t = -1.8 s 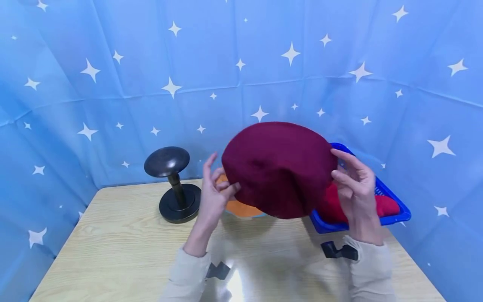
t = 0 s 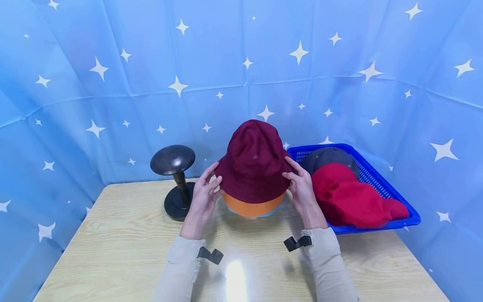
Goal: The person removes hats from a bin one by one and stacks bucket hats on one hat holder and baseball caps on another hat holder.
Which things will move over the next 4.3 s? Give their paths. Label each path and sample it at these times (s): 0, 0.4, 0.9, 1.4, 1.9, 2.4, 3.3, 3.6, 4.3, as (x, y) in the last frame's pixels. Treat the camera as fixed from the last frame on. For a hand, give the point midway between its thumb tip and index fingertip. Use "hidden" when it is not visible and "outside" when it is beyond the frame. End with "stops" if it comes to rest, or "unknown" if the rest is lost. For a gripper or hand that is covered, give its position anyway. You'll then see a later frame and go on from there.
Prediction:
maroon bucket hat: (254, 162) (254, 165) (254, 170) (254, 173) stops
left hand: (226, 170) (227, 173) (228, 176) (229, 180) (231, 183) (232, 184) (231, 185) (227, 183) (271, 197)
right hand: (291, 164) (291, 170) (288, 173) (288, 176) (287, 178) (286, 178) (288, 177) (289, 177) (333, 170)

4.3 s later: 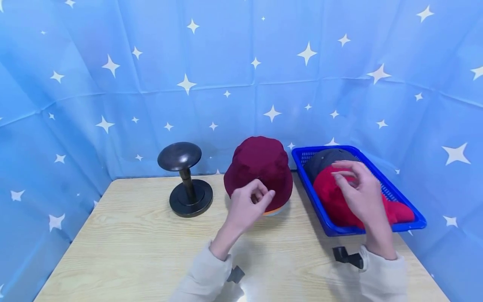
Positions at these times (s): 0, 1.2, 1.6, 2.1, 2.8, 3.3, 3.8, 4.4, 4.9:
red bucket hat: (340, 200) (356, 199) (355, 193) (360, 179) (305, 179) (265, 179) (259, 180) (265, 161) (260, 157)
left hand: (276, 196) (338, 231) (335, 229) (309, 200) (263, 168) (236, 163) (231, 162) (237, 157) (230, 161)
right hand: (338, 171) (382, 198) (394, 179) (417, 166) (354, 172) (311, 166) (304, 179) (310, 157) (301, 156)

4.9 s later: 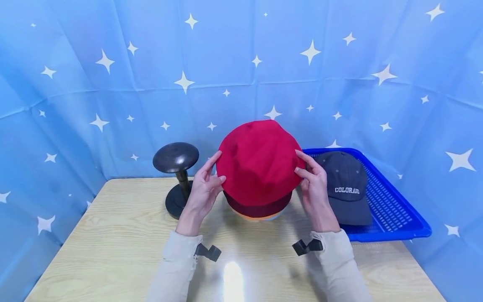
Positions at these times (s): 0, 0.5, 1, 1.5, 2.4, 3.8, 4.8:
red bucket hat: (260, 163) (262, 162) (261, 164) (260, 165) (259, 170) stops
left hand: (229, 163) (232, 166) (230, 167) (230, 168) (232, 174) (230, 177) (317, 218)
right hand: (302, 159) (302, 163) (300, 165) (299, 167) (295, 172) (299, 173) (377, 181)

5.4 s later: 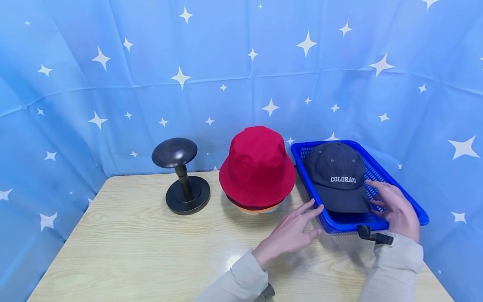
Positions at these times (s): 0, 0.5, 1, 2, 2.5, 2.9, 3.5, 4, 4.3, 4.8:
dark gray Colorado baseball cap: (337, 175) (337, 172) (337, 168) (334, 164) (335, 153) (336, 143) (338, 122) (235, 127) (196, 137) (168, 148)
left hand: (329, 218) (330, 220) (330, 220) (329, 220) (328, 218) (325, 217) (305, 184) (221, 165) (183, 163) (152, 170)

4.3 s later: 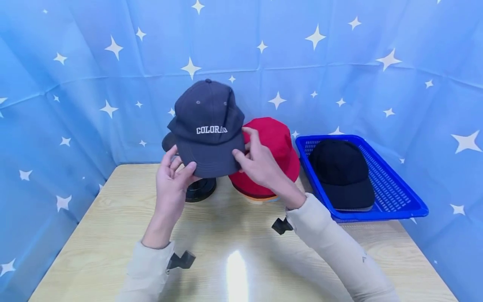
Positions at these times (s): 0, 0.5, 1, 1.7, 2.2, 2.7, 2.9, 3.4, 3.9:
dark gray Colorado baseball cap: (208, 127) (180, 138) (182, 149) (187, 163) stops
left hand: (194, 152) (163, 158) (164, 161) (170, 175) (170, 180) (171, 184) (172, 184) (168, 178) (177, 175)
right hand: (244, 139) (210, 147) (202, 164) (206, 188) (204, 194) (205, 198) (205, 198) (210, 202) (225, 196)

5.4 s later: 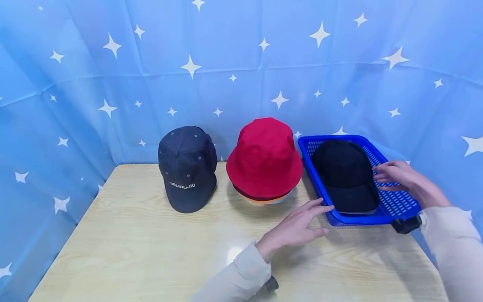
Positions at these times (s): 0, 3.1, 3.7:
black baseball cap: (345, 174) (358, 136) (309, 128)
left hand: (339, 219) (334, 173) (280, 159)

